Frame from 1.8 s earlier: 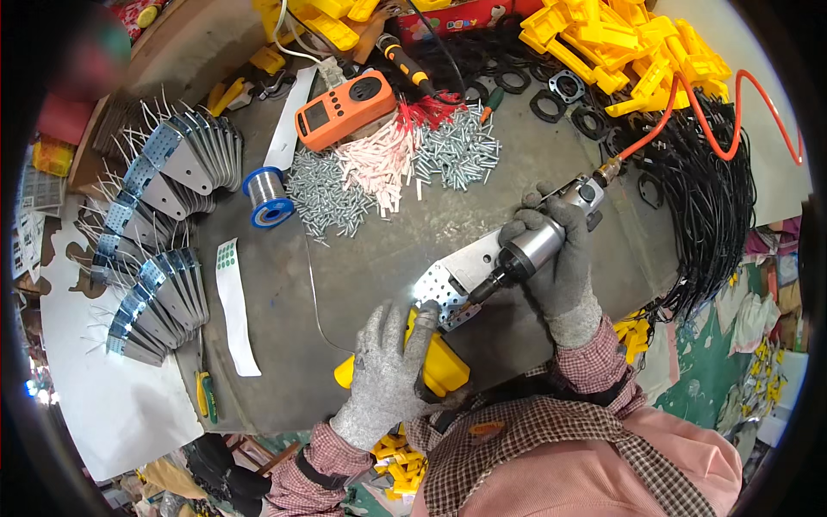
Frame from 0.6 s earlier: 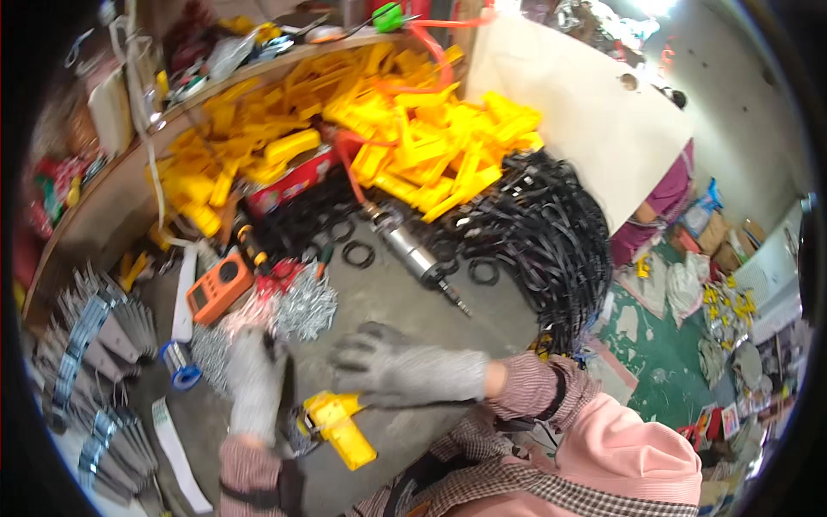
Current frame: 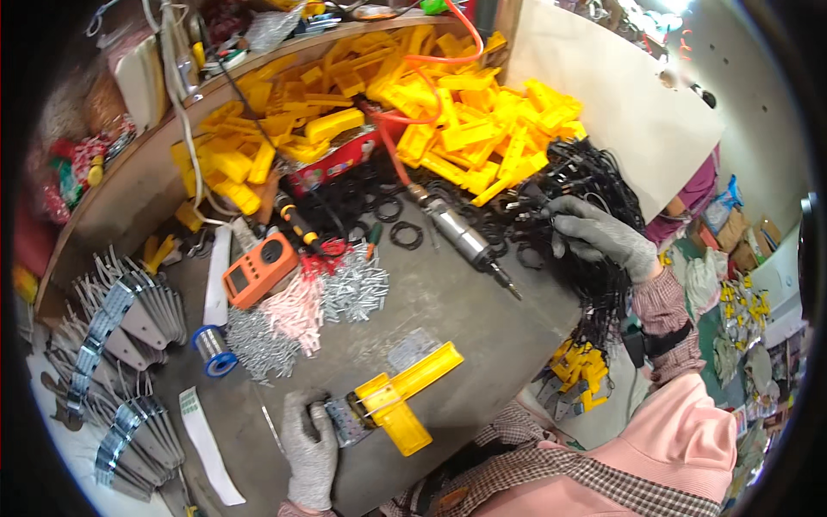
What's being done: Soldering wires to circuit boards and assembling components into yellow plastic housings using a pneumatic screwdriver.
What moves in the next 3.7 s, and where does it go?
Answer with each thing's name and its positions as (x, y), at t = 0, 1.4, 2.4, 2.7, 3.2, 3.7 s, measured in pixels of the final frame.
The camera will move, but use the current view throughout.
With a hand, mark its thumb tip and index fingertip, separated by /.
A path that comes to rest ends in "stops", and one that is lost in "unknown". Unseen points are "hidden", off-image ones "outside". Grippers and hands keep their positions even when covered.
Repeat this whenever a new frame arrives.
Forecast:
yellow housing with metal heating plate: (375, 398) (375, 398) (375, 398) (375, 398) (375, 398) (357, 430)
black power cord: (549, 220) (416, 254) (422, 257) (425, 257) (422, 263) (423, 248)
small white insulating sleeve: (269, 421) (317, 371) (325, 380) (334, 379) hidden hidden
left hand: (314, 408)/(320, 402) (315, 376)/(312, 362) (328, 385)/(320, 370) (334, 386)/(327, 373) (371, 394)/(346, 362) (372, 474)/(323, 426)
right hand: (567, 210)/(557, 206) (349, 360)/(333, 338) (367, 368)/(354, 356) (358, 375)/(346, 362) (350, 378)/(339, 369) (373, 290)/(365, 289)

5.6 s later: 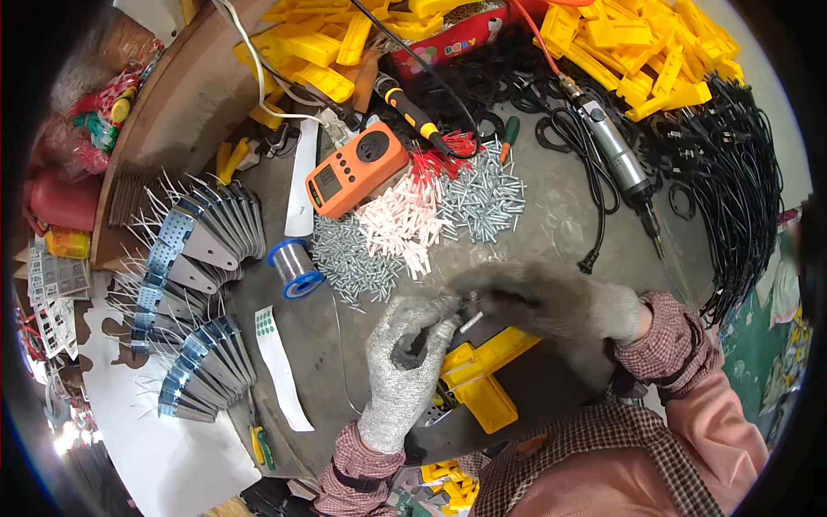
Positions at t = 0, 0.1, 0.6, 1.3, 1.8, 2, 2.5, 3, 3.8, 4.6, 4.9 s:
yellow housing with metal heating plate: (463, 375) (463, 375) (463, 375) (463, 375) (463, 375) (463, 375) (463, 375) (463, 375) (464, 377) (473, 392) (473, 392)
black power cord: (594, 178) (588, 176) (594, 179) (591, 181) (595, 183) (591, 174) (586, 188) (580, 194) (580, 197) (577, 201) (577, 203)
short red wire: hidden hidden hidden hidden (474, 315) (476, 321) (469, 305) (458, 327) hidden (470, 343) (452, 352)
left hand: (450, 326)/(451, 309) (455, 327)/(454, 310) (445, 319)/(447, 327) (436, 187)/(450, 166) (458, 370)/(489, 346) (457, 373)/(485, 355) (467, 315)/(461, 315) (443, 339)/(437, 333) (475, 407)/(472, 398) (465, 358)/(456, 344) (462, 359)/(452, 338)
right hand: (478, 318)/(461, 300) (483, 316)/(450, 277) (477, 330)/(457, 304) (479, 319)/(477, 293) (493, 229)/(466, 248) (477, 282)/(469, 289) (476, 303)/(479, 294) (478, 321)/(467, 312) (504, 349)/(481, 336) (478, 347)/(470, 325) (492, 330)/(473, 318)

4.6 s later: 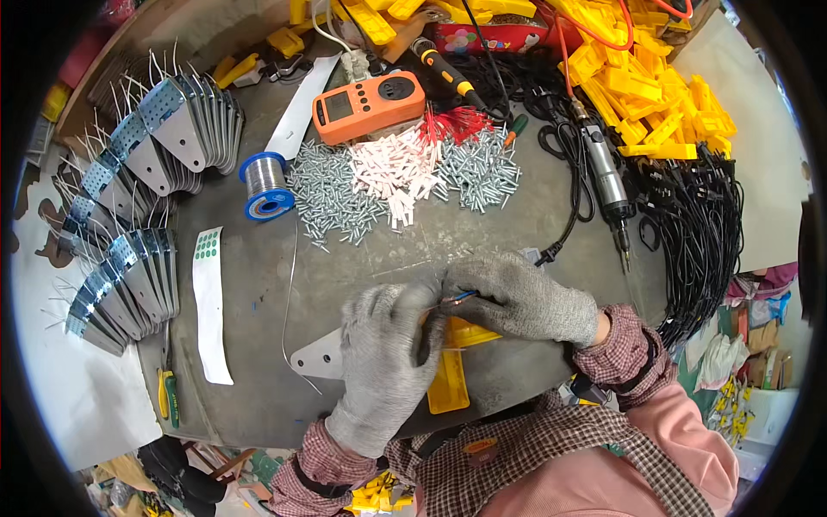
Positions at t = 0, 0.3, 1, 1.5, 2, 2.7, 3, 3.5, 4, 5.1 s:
yellow housing with metal heating plate: (447, 355) (447, 355) (447, 355) (447, 355) (447, 355) (447, 355) (447, 355) (447, 355) (447, 355) (440, 336)
short red wire: (442, 304) (422, 309) (435, 301) hidden hidden hidden hidden hidden hidden hidden
left hand: (432, 320)/(431, 299) (431, 318)/(426, 293) (432, 317)/(426, 298) (432, 320)/(429, 302) (433, 326)/(426, 289) (445, 332)/(456, 300) (430, 315)/(430, 286) (428, 323)/(430, 294) (411, 310)/(414, 276) (433, 353)/(448, 332)
right hand: (450, 309)/(442, 288) (468, 294)/(449, 279) (450, 303)/(443, 292) (455, 307)/(444, 292) (458, 318)/(441, 308) (465, 322)/(451, 285) (458, 321)/(450, 298) (469, 326)/(445, 303) (460, 325)/(443, 296) (505, 319)/(483, 295)

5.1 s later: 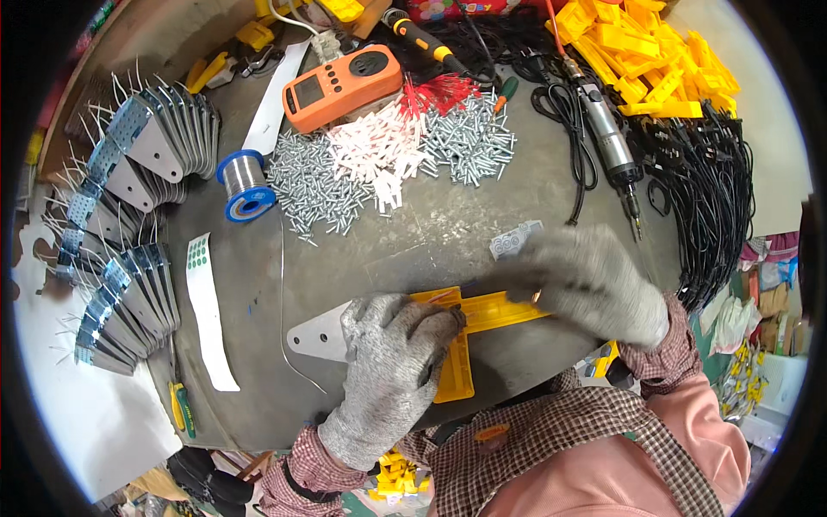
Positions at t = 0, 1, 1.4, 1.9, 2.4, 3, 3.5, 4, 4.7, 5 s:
black power cord: (580, 160) (574, 156) (577, 156) (572, 156) (572, 163) (562, 163) (560, 109) stops
black and yellow soldering iron: (426, 44) (426, 44) (426, 44) (426, 44) (426, 44) (426, 44) (439, 29) (572, 56) (489, 119) (488, 120)
solder wire from blue spool: (282, 305) (282, 305) (282, 305) (282, 305) (282, 305) (282, 305) (291, 285) (277, 292) (421, 280) (431, 283)
left hand: (438, 342)/(451, 319) (440, 321)/(431, 301) (437, 325)/(429, 304) (433, 323)/(422, 294) (438, 323)/(427, 287) (420, 320)/(432, 288) (309, 388)/(313, 371) (300, 386)/(307, 366) (386, 301)/(398, 272) (391, 301)/(403, 270)
right hand: (512, 303)/(486, 278) (464, 310)/(442, 283) (461, 315)/(434, 282) (462, 325)/(433, 296) (455, 330)/(435, 285) (453, 307)/(438, 284) (438, 86)/(459, 29) (564, 40)/(543, 43) (496, 102)/(471, 121) (496, 101)/(471, 119)

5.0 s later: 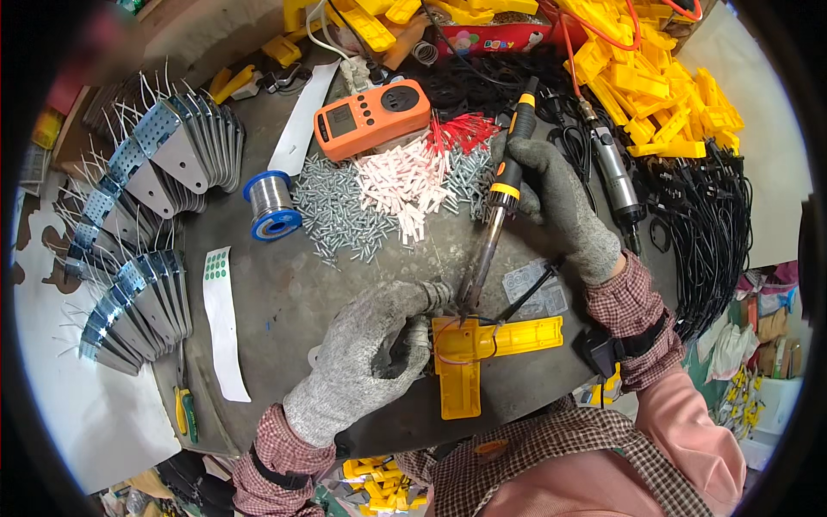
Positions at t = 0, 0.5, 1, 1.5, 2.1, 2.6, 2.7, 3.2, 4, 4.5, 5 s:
yellow housing with metal heating plate: (450, 348) (450, 348) (450, 348) (450, 348) (450, 348) (450, 348) (467, 338) (492, 357) (461, 350) (466, 344) (447, 340)
black power cord: (574, 158) (574, 158) (574, 158) (574, 158) (574, 158) (574, 158) (574, 158) (574, 158) (604, 200) (596, 195) (591, 176)
black and yellow soldering iron: (510, 169) (509, 168) (518, 194) (515, 201) (513, 198) (530, 180) (597, 130) (443, 74) (452, 80) stops
solder wire from blue spool: (450, 314) (453, 312) (468, 346) (468, 342) (468, 347) (386, 327) (371, 323) (308, 303) stops
left hand: (409, 327)/(423, 300) (422, 329)/(436, 294) (427, 367)/(447, 341) (434, 368)/(459, 327) (435, 372)/(467, 330) (410, 388)/(414, 359) (455, 375)/(458, 347) (500, 349)/(506, 314) (440, 341)/(444, 320) (448, 360)/(455, 344) (446, 381)/(452, 358)
right hand: (515, 145)/(491, 161) (514, 146)/(494, 160) (518, 156)/(497, 179) (511, 164)/(491, 187) (506, 178)/(491, 185) (540, 138)/(522, 154) (583, 113)/(566, 114) (443, 87)/(441, 62) (498, 329)/(486, 312) (466, 273)/(474, 268) (508, 195)/(494, 178)

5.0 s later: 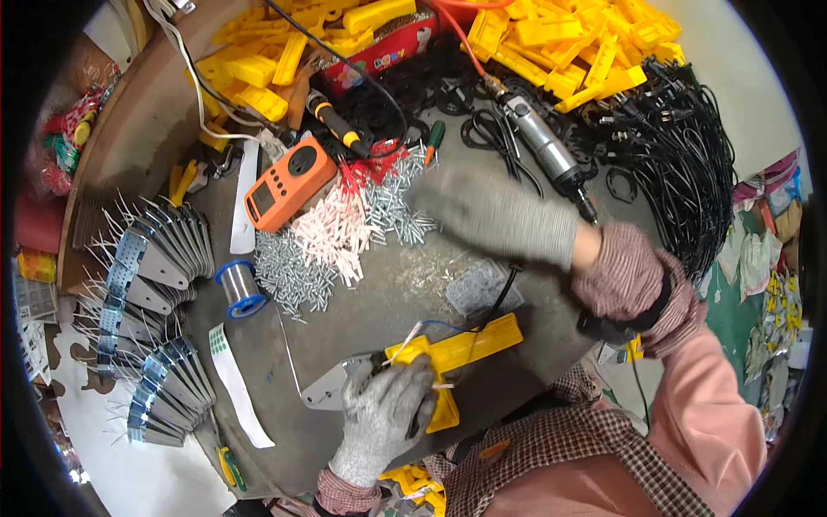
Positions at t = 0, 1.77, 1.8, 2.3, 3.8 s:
yellow housing with metal heating plate: (416, 359) (416, 414) (416, 414) (416, 414) (395, 362)
small green and orange screwdriver: (434, 140) (431, 341) (429, 343) hidden (449, 160)
left hand: (426, 397)/(424, 375) (425, 390)/(406, 363) (429, 396)/(410, 361) (480, 325)/(470, 222) (437, 384)/(422, 362)
right hand: (427, 212)/(411, 198) (413, 366)/(393, 342) (412, 368)/(390, 342) (428, 353)/(390, 334) (446, 342)/(407, 340)

